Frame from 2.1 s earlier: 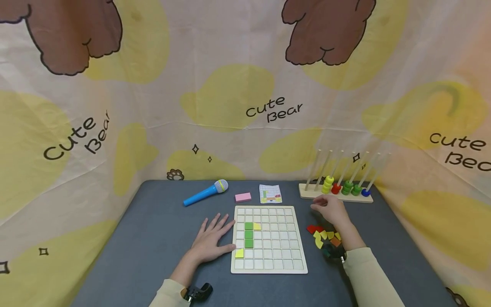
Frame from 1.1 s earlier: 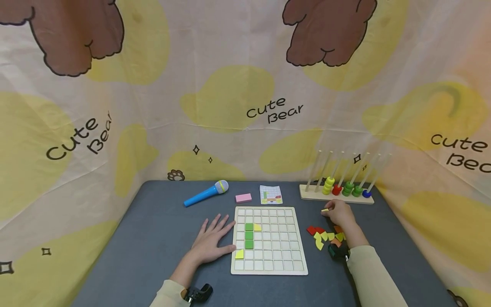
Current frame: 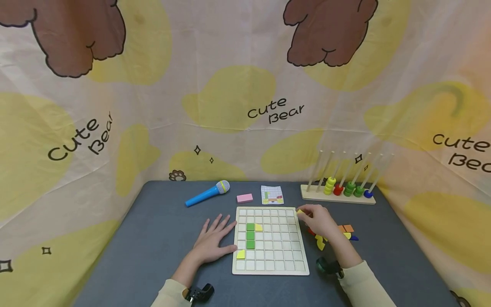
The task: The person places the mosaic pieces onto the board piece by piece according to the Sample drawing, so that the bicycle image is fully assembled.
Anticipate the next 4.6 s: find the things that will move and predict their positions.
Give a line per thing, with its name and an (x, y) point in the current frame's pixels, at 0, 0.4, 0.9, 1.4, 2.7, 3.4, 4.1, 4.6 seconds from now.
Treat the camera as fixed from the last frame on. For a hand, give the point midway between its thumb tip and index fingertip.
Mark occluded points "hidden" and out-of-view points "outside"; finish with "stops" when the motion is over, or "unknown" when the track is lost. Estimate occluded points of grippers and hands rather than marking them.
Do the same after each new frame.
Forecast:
yellow quarter-circle mosaic piece: (300, 211) (291, 215) (279, 222) (264, 231) (251, 253) stops
right hand: (295, 213) (287, 218) (275, 223) (260, 232) (245, 251) (245, 255) (246, 254) (263, 241)

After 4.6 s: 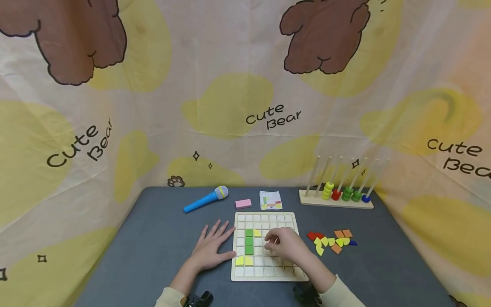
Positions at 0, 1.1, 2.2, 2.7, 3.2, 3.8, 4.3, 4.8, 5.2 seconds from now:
yellow quarter-circle mosaic piece: (318, 241) (318, 241) (318, 241) (318, 241) (316, 241) (315, 232) (304, 229) (290, 233) (278, 235)
right hand: (262, 246) (315, 236) (319, 238) (319, 234) (315, 243) (311, 234) (297, 231) (284, 235) (273, 236)

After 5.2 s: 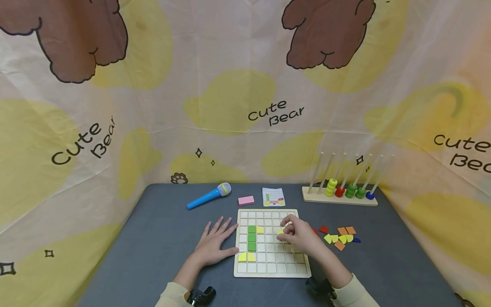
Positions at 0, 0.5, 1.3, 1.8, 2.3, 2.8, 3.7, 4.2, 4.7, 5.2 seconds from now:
yellow quarter-circle mosaic piece: (281, 232) (268, 238) (249, 259) (243, 267) stops
right hand: (276, 233) (263, 241) (247, 262) (240, 267) (238, 267) (240, 267) (265, 242) (293, 235) (312, 241) (320, 247)

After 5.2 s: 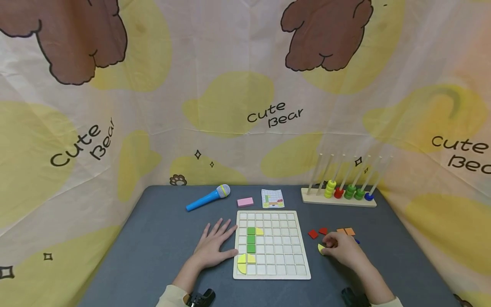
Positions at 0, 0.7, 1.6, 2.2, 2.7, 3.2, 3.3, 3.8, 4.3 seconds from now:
yellow quarter-circle mosaic piece: (321, 249) (320, 247) (310, 233) (294, 234) (280, 239) (268, 248) (265, 251) (255, 263) (251, 268)
right hand: (319, 249) (317, 250) (303, 236) (287, 236) (275, 243) (265, 250) (263, 252) (253, 261) (248, 267)

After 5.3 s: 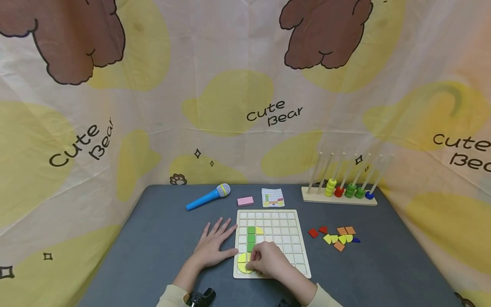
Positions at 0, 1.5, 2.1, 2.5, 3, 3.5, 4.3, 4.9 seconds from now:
orange square mosaic piece: (341, 231) (341, 231) (341, 231) (341, 231) (342, 231) (339, 230) (339, 227) (321, 226)
right hand: (246, 269) (305, 231) (334, 229) (343, 230) (340, 232) (340, 231) (339, 229) (319, 228)

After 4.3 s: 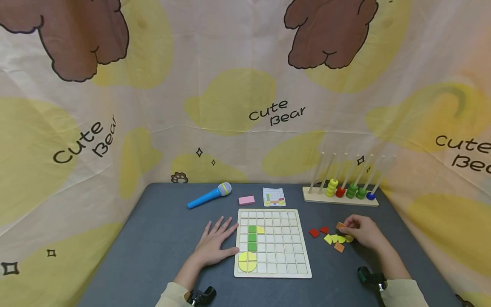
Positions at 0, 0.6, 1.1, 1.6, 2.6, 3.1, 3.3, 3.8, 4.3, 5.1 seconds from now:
orange square mosaic piece: (341, 227) (322, 225) (302, 232) (285, 239) (262, 253) stops
right hand: (340, 229) (321, 227) (301, 233) (283, 239) (259, 254) (258, 257) (259, 257) (263, 250) (283, 234) (309, 229)

